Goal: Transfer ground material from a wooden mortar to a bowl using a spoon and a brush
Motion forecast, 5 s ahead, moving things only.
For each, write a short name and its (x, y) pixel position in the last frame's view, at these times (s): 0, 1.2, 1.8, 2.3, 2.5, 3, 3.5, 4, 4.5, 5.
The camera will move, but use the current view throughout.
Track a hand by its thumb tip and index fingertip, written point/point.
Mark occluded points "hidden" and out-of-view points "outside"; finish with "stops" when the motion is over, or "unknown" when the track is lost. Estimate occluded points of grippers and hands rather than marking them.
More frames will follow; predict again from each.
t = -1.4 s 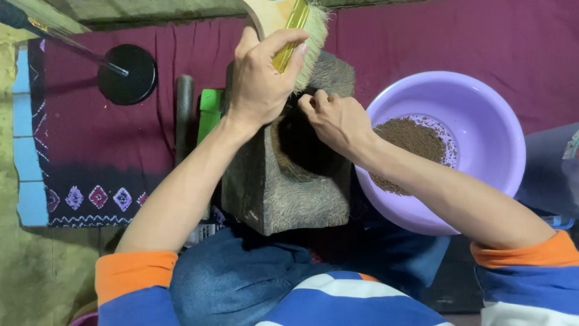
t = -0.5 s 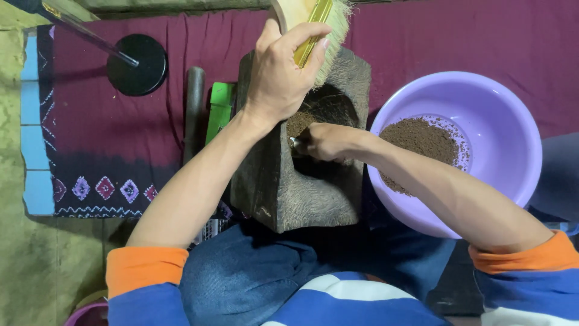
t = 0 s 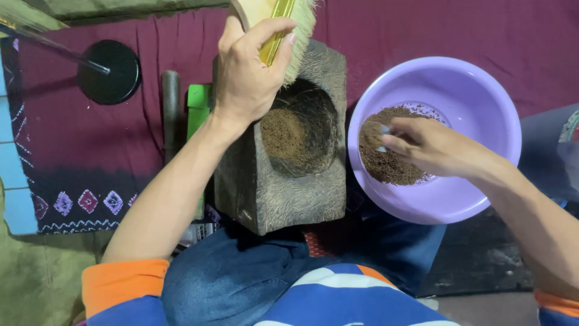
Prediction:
right hand: (382, 139)/(399, 153) (305, 114)/(291, 100) (310, 123)/(299, 110) (318, 136)/(307, 125) (309, 118)/(302, 104) (311, 118)/(302, 108) (313, 128)/(305, 119) (317, 132)/(310, 123) (317, 131)/(309, 122) (311, 127)/(308, 123)

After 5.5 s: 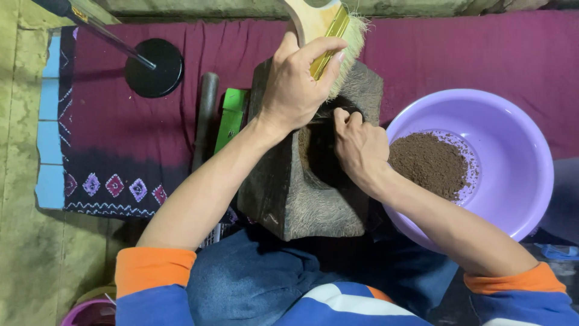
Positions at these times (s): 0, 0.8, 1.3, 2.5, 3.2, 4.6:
wide paintbrush with red-tipped wooden handle: (331, 30) (330, 38) (331, 33) (331, 37) (328, 43) (326, 35)
metal spoon: hidden (324, 128) (318, 116) (320, 126) hidden hidden
right hand: (349, 129)/(347, 118) (339, 137)/(340, 131) (342, 144)/(340, 143) (346, 132)/(343, 131) (338, 146)/(340, 147) (339, 131)/(339, 130)

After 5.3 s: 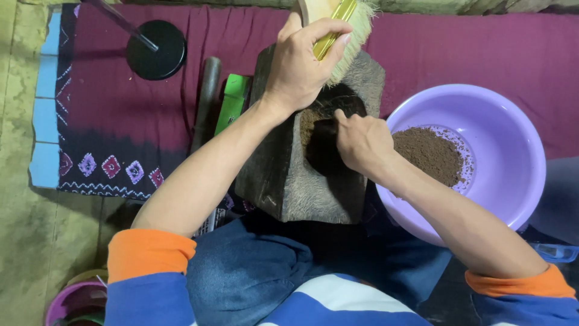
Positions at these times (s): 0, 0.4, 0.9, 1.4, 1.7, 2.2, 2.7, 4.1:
metal spoon: hidden hidden (322, 152) (323, 136) (401, 140) (460, 154) (317, 104) (318, 110)
dark wooden mortar: (315, 139) (316, 135) (318, 133) (325, 133) (328, 133) (331, 134) (331, 136) (320, 147)
right hand: (354, 133)/(343, 124) (339, 140)/(336, 137) (338, 159)/(353, 164) (331, 146)/(338, 158) (399, 152)/(411, 162) (486, 171)/(484, 168) (349, 125)/(333, 109) (338, 129)/(320, 120)

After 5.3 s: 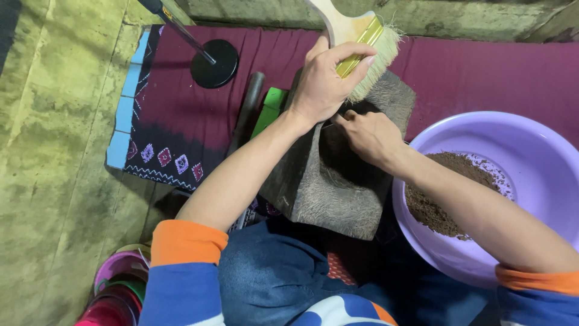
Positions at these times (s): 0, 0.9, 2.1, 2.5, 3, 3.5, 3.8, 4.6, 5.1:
metal spoon: (328, 124) (343, 121) hidden hidden hidden (344, 121) hidden hidden hidden
dark wooden mortar: (342, 155) (335, 155) (332, 153) stops
right hand: (352, 128)/(338, 120) (362, 142)/(349, 131) (353, 136)/(337, 126) (357, 138)/(345, 121) (364, 135)/(357, 125) (355, 140)/(356, 134) (370, 153)/(367, 147) (353, 139)/(349, 132) (358, 137)/(350, 126)

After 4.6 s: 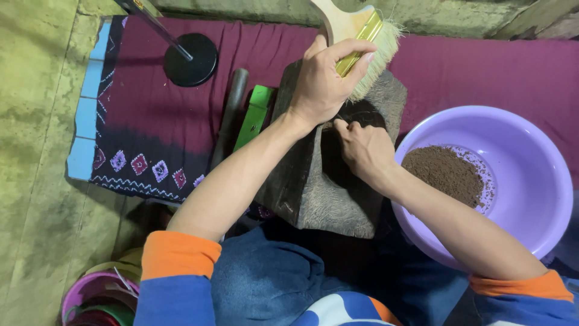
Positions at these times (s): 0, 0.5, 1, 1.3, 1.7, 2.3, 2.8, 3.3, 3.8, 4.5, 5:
metal spoon: hidden hidden hidden (330, 139) hidden hidden hidden hidden hidden (345, 150) (480, 188)
right hand: (349, 138)/(344, 131) (353, 136)/(344, 125) (358, 143)/(346, 130) (355, 143)/(349, 137) (367, 141)/(353, 127) (362, 146)/(349, 134) (369, 146)/(361, 134) (363, 143)/(362, 139) (350, 163)/(358, 168) (354, 161)/(364, 163) (478, 195)/(493, 206)

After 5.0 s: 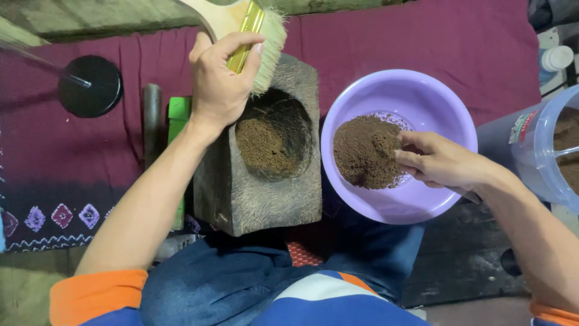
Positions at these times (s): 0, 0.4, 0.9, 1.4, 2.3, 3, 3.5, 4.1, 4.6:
wide paintbrush with red-tipped wooden handle: (246, 27) (246, 28) (241, 28) (237, 26) (234, 25) (231, 28) (233, 24) stops
metal spoon: (394, 147) (393, 132) (261, 115) (268, 128) hidden hidden hidden hidden hidden
dark wooden mortar: (262, 147) (265, 147) (259, 151) (248, 149) (249, 151) (249, 155) (250, 152) stops
left hand: (259, 45)/(264, 42) (257, 44)/(263, 44) (254, 45)/(258, 39) (250, 44)/(255, 37) (248, 44)/(253, 37) (247, 49)/(254, 42) (249, 44)/(254, 37) stops
right hand: (394, 154)/(408, 160) (412, 143)/(411, 133) (287, 118)/(278, 111) (286, 149)/(287, 145) (279, 126)/(271, 113) (278, 131)/(263, 116) (269, 129)/(254, 115) (280, 118)/(262, 113) (275, 123)/(258, 115)

